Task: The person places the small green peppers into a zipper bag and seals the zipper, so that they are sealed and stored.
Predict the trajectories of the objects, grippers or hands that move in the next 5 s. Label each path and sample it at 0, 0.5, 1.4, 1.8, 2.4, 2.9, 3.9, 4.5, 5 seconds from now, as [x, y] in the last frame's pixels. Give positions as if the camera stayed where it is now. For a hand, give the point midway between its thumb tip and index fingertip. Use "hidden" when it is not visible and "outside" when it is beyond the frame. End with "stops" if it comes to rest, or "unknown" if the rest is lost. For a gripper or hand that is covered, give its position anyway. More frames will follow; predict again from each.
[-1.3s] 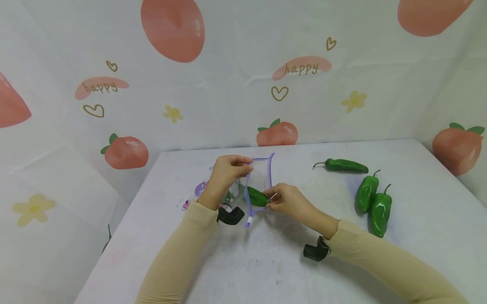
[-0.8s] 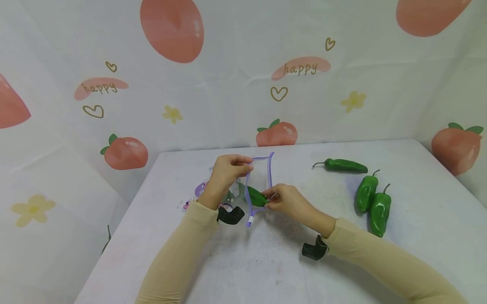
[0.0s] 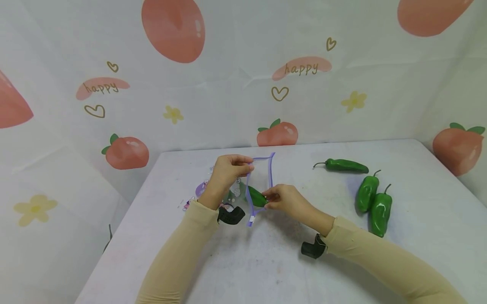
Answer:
right hand: [262, 203] [263, 203] [277, 183] [289, 172] [312, 164] [333, 162] [365, 178] [371, 187] [373, 193]

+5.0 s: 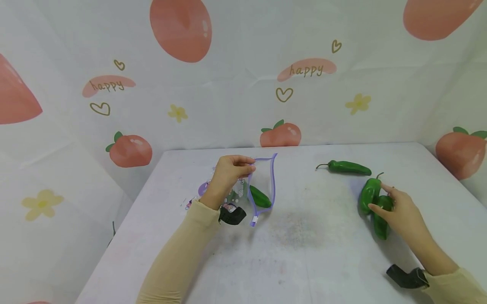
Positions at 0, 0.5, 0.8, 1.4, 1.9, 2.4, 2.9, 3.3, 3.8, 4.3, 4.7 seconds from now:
small green pepper: [381, 218] [382, 215] [383, 216] [384, 217] [384, 222] [385, 223] [386, 221] [385, 216] [381, 210] [371, 203] [366, 199]
right hand: [376, 195] [381, 201] [383, 203] [384, 205] [384, 208] [382, 209] [383, 205] [382, 202] [378, 200] [369, 197] [363, 193]

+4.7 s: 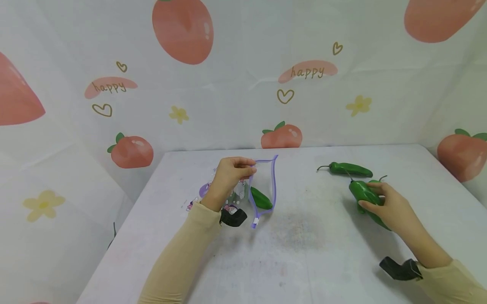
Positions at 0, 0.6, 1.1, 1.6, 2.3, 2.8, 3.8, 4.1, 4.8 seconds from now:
small green pepper: [368, 201] [354, 196] [342, 195] [328, 198] [317, 204] [310, 208] [303, 212] [300, 212] [294, 213]
right hand: [364, 195] [350, 190] [336, 189] [323, 194] [311, 202] [305, 206] [297, 211] [294, 212] [289, 214]

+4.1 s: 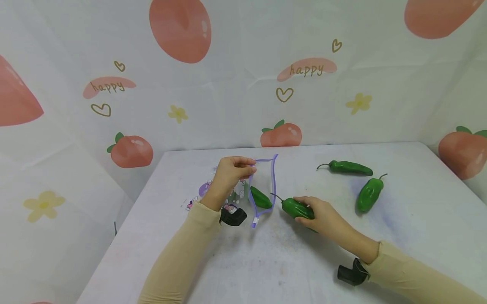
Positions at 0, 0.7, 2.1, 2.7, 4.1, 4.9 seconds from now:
small green pepper: [300, 211] [294, 213] [283, 212] [281, 211] [276, 210] [272, 208]
right hand: [294, 211] [289, 213] [281, 214] stops

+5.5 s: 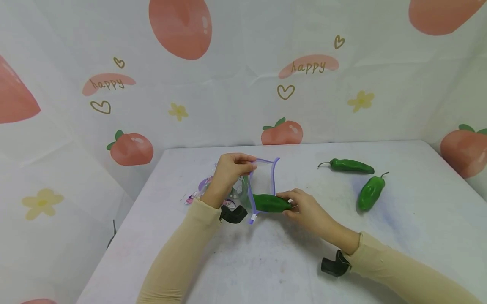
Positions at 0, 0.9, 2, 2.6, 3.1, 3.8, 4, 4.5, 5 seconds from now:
small green pepper: [269, 203] [264, 201] [260, 201] [257, 201] [255, 202] stops
right hand: [279, 205] [278, 201] [275, 200] [273, 200] [270, 201] [266, 202] stops

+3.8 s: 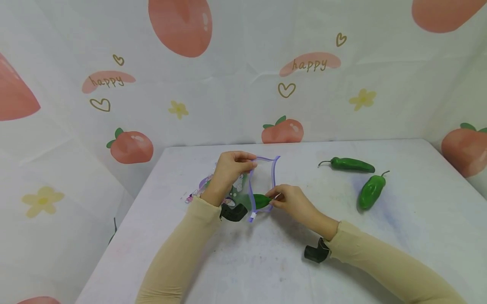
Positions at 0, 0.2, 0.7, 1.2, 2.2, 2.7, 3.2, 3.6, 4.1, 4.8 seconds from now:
right hand: [267, 201] [266, 202] [266, 203] [267, 202] [270, 197] [279, 187] [293, 177] [307, 173] [323, 168] [349, 163]

